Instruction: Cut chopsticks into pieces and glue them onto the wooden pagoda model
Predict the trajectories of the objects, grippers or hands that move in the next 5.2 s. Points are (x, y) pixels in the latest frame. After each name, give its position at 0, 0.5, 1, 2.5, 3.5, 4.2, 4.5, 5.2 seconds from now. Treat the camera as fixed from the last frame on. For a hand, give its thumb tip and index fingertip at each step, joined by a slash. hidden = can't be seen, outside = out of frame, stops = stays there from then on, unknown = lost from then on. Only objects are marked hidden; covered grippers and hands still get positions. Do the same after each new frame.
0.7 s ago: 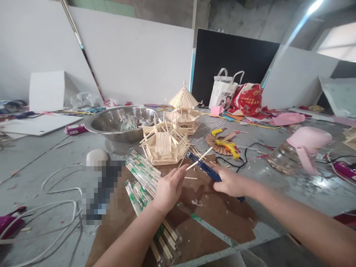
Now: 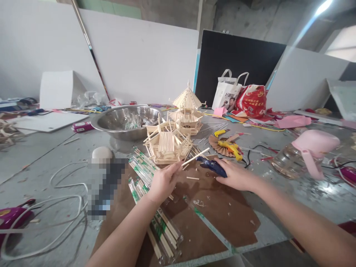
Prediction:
blue cutting pliers: (214, 168) (215, 179) stops
long wooden chopstick: (193, 159) (194, 167) (191, 172) (171, 176) stops
left hand: (178, 169)/(183, 163) (182, 174)/(184, 174) (182, 178)/(185, 178) (177, 152)/(179, 160) (178, 153)/(176, 159) (177, 155)/(176, 158) (177, 155)/(177, 157) (177, 154)/(178, 156)
right hand: (217, 177)/(214, 159) (207, 165)/(204, 159) (201, 170)/(202, 175) (181, 142)/(181, 142) (183, 150)/(172, 145) stops

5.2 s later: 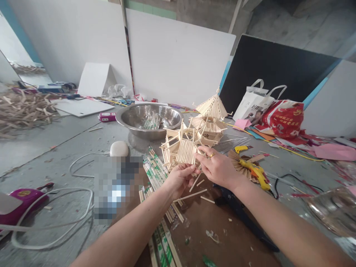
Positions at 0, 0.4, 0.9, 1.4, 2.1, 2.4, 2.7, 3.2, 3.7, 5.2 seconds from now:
blue cutting pliers: (238, 208) (238, 208) (238, 208) (238, 208) (238, 208) (237, 197) (245, 189) (235, 196) stops
short chopstick piece: (196, 159) (196, 160) (196, 160) (214, 183) (210, 180) (206, 177) (209, 180) (219, 194) stops
left hand: (197, 166)/(197, 169) (197, 166)/(196, 169) (197, 165)/(196, 169) (214, 195)/(209, 196) (211, 183)/(208, 189) (207, 180)/(204, 184) (210, 184)/(205, 187) (218, 198)/(218, 202) (219, 199)/(219, 203) (213, 200)/(222, 206)
right hand: (203, 164)/(193, 156) (203, 163)/(194, 155) (203, 163)/(194, 155) (221, 178)/(216, 170) (243, 227)/(237, 183) (245, 213)/(237, 185) (253, 203)/(243, 185) (238, 209)/(232, 190) stops

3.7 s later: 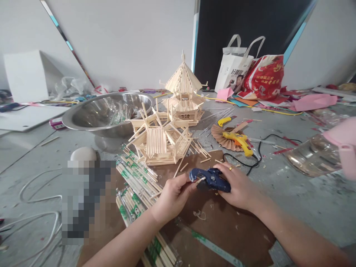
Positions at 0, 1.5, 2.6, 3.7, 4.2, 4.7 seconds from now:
blue cutting pliers: (212, 179) (213, 180) (214, 180) (212, 177) (210, 175) (214, 170)
short chopstick piece: (199, 180) (199, 181) (198, 181) (195, 179) (194, 178) (194, 175)
left hand: (198, 185)/(200, 188) (193, 186)/(203, 189) (193, 187)/(202, 194) (194, 182)/(194, 193) (193, 180)/(194, 190) (192, 178)/(196, 182)
right hand: (221, 187)/(212, 170) (221, 187)/(213, 170) (222, 187)/(218, 177) (222, 184)/(220, 179) (220, 183)/(220, 178) (218, 177)/(224, 176)

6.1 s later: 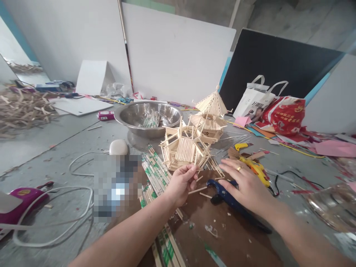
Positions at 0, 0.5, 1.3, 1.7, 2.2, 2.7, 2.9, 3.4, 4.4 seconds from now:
yellow hot glue gun: (256, 168) (256, 168) (256, 168) (256, 168) (256, 168) (253, 165) (257, 158) (253, 144) hidden
left hand: (198, 168)/(196, 172) (196, 163)/(195, 168) (195, 164)/(193, 168) (196, 162)/(194, 167) (195, 162)/(194, 166) stops
right hand: (223, 180)/(219, 167) (203, 166)/(194, 152) (203, 163)/(194, 151) (202, 164)/(192, 151) (270, 173)/(264, 169) (251, 169)/(254, 175) (257, 163)/(257, 168) (249, 157)/(245, 152) unknown

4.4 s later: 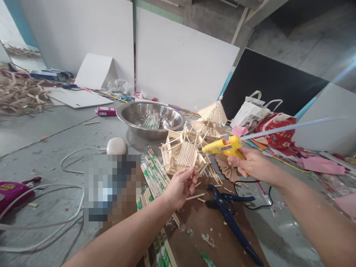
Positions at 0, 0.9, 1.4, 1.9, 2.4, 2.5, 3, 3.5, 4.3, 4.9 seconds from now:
yellow hot glue gun: hidden (226, 148) (227, 148) (227, 148) (223, 156) (223, 157) (219, 158) (219, 158) (223, 153) (228, 148)

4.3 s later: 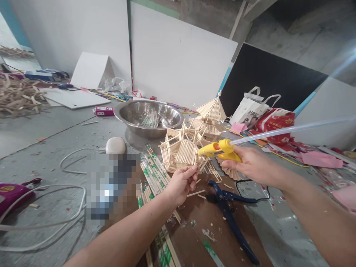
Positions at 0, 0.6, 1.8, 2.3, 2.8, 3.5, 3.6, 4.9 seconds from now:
yellow hot glue gun: (221, 150) (226, 144) (224, 145) (224, 145) (224, 146) (224, 146) stops
right hand: (222, 163)/(219, 158) (226, 155)/(221, 150) (224, 156)/(220, 153) (224, 157)/(221, 154) (224, 157)/(220, 153) (224, 157)/(221, 154) (224, 158)/(221, 154) (226, 160)/(227, 161)

